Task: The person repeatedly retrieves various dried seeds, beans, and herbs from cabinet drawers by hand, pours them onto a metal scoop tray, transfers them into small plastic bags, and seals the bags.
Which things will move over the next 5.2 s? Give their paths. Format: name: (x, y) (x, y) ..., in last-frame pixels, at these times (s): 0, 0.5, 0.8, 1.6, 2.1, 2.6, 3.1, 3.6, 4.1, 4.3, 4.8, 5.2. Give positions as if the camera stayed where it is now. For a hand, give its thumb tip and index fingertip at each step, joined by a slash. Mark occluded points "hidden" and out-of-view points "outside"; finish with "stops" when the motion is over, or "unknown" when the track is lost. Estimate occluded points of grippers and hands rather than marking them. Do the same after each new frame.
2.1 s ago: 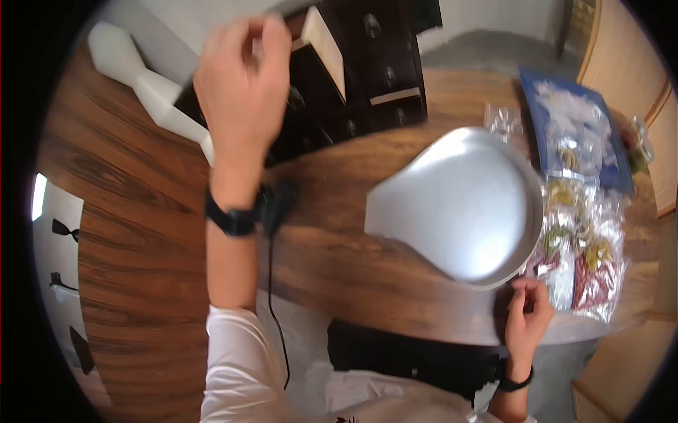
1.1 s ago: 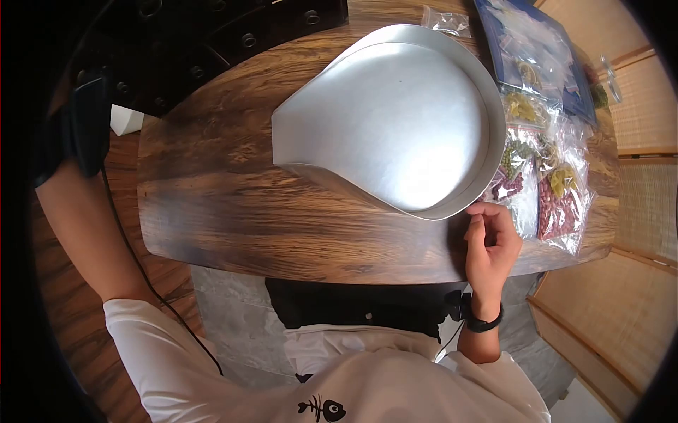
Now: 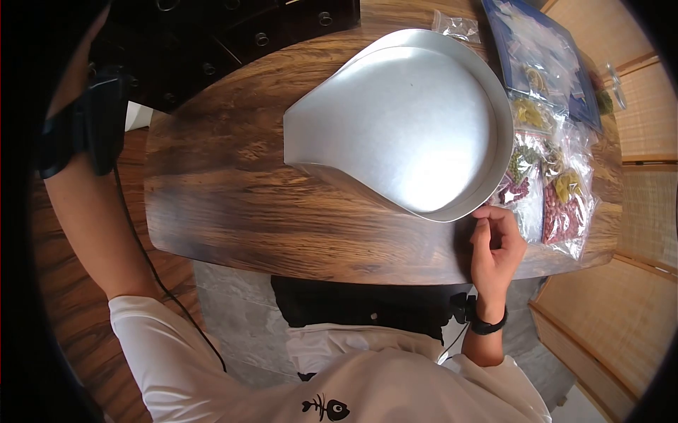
handful of red peanuts: hidden hidden hidden hidden (399, 127) (365, 153) stops
small clear zip bag: hidden hidden hidden hidden hidden hidden hidden hidden hidden hidden (614, 206) (357, 267)
right hand: (482, 218)/(479, 214) (485, 219)/(480, 215) (484, 219)/(481, 215) (483, 219)/(481, 215) (484, 219)/(481, 214) (487, 217)/(482, 213) (577, 204)/(579, 179) (575, 152)/(569, 130) (584, 163)/(585, 147) (578, 156)/(585, 148) (589, 202)/(592, 204) (369, 263)/(375, 258)

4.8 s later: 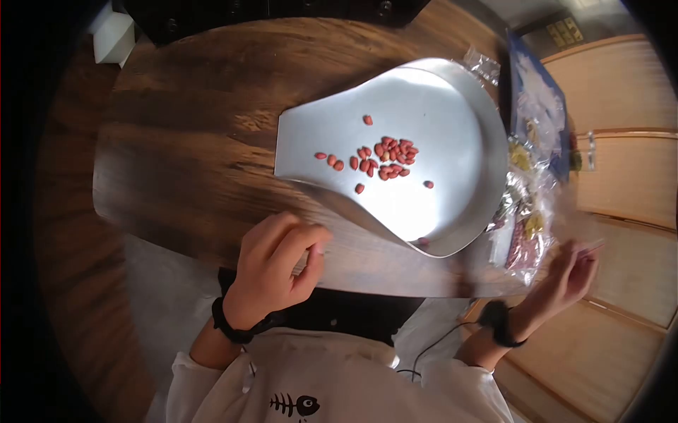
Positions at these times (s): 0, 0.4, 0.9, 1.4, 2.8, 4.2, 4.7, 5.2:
metal scoop tray: (405, 154) (405, 154) (405, 154) (405, 154) (405, 154) (436, 159) (466, 178) (473, 175)
handful of red peanuts: (387, 158) (387, 158) (387, 158) (387, 158) (387, 158) (422, 166) (458, 195) (413, 226)
small clear zip bag: (584, 250) (366, 277) (364, 263) (368, 269) (381, 270) (343, 239) (340, 224) (336, 221)
left hand: (314, 243)/(324, 234) (366, 299)/(365, 265) (364, 264)/(354, 256) (367, 270)/(361, 260) (370, 282)/(397, 239) (362, 253)/(358, 221) (360, 239)/(345, 202) (368, 245)/(343, 203)
right hand: (566, 243)/(566, 245) (371, 273)/(380, 267) (377, 280)/(396, 256) (376, 282)/(387, 264) (383, 282)/(380, 263) (489, 245)/(507, 217) (523, 263)/(542, 237) (528, 266)/(549, 239)

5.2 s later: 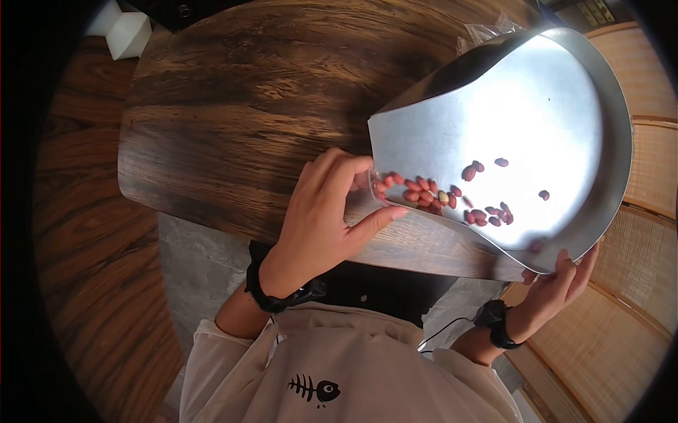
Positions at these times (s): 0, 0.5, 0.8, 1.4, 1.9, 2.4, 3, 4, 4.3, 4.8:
metal scoop tray: (513, 148) (517, 150) (525, 150) (536, 146) (535, 148) (532, 149) (532, 144) (515, 123) (505, 122) (489, 117)
handful of red peanuts: (450, 199) (447, 212) (447, 213) (450, 220) (418, 205) (367, 193) (364, 193) (353, 189) (347, 198) (342, 194)
small clear zip bag: (367, 188) (368, 194) (368, 194) (370, 192) (372, 192) (369, 191) (366, 191) (350, 190) (347, 196) (342, 193)
left hand: (401, 216)/(374, 168) (397, 211)/(374, 172) (401, 213)/(379, 173) (399, 212)/(377, 171) (395, 210)/(375, 167) (386, 208)/(375, 165) (381, 204)/(373, 167) (373, 189)/(357, 165) (370, 203)/(347, 174) (365, 198)/(343, 171)
right hand: (567, 250)/(590, 224) (573, 257)/(602, 235) (580, 268)/(609, 249) (578, 281)/(593, 258) (588, 290)/(603, 265) (587, 292)/(603, 267) (588, 289)/(601, 261) (557, 224)/(538, 215) (552, 219)/(534, 213) (545, 204)/(524, 204)

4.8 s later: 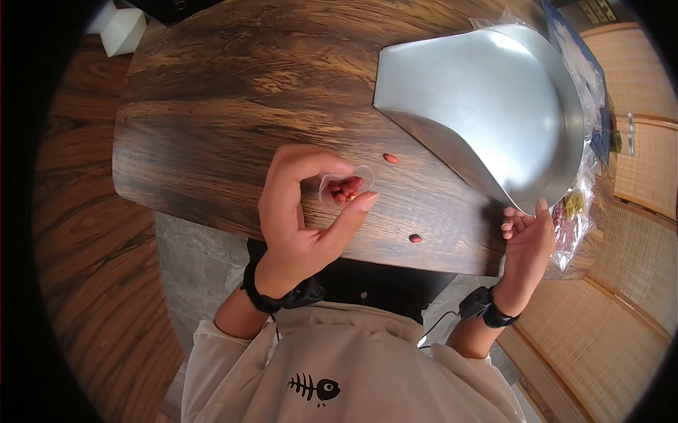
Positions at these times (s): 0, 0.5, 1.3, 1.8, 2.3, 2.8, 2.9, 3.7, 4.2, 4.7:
handful of red peanuts: (343, 189) (344, 187) (339, 191) (339, 192) (336, 194) (334, 192) (332, 193) (337, 195) (340, 204) (337, 211)
small clear zip bag: (344, 188) (347, 185) (351, 188) (350, 189) (351, 189) (350, 188) (349, 188) (354, 191) (357, 202) (361, 210)
single dark red peanut: (415, 238) (415, 238) (407, 224) (429, 230) hidden hidden hidden hidden hidden hidden
left hand: (368, 194)/(345, 165) (372, 192)/(349, 160) (376, 203)/(363, 164) (374, 201)/(364, 164) (377, 199)/(362, 162) (375, 199)/(359, 161) (379, 199)/(361, 161) (380, 204)/(368, 163) (386, 216)/(378, 176) (385, 221)/(372, 187)
right hand: (546, 199)/(525, 200) (426, 245)/(440, 228) (414, 229)/(428, 218) (433, 238)/(437, 219) (413, 190)/(419, 172) (390, 178)/(390, 155) (392, 179)/(394, 159) (382, 208)/(403, 182) (393, 223)/(387, 200) (386, 227)/(395, 213)

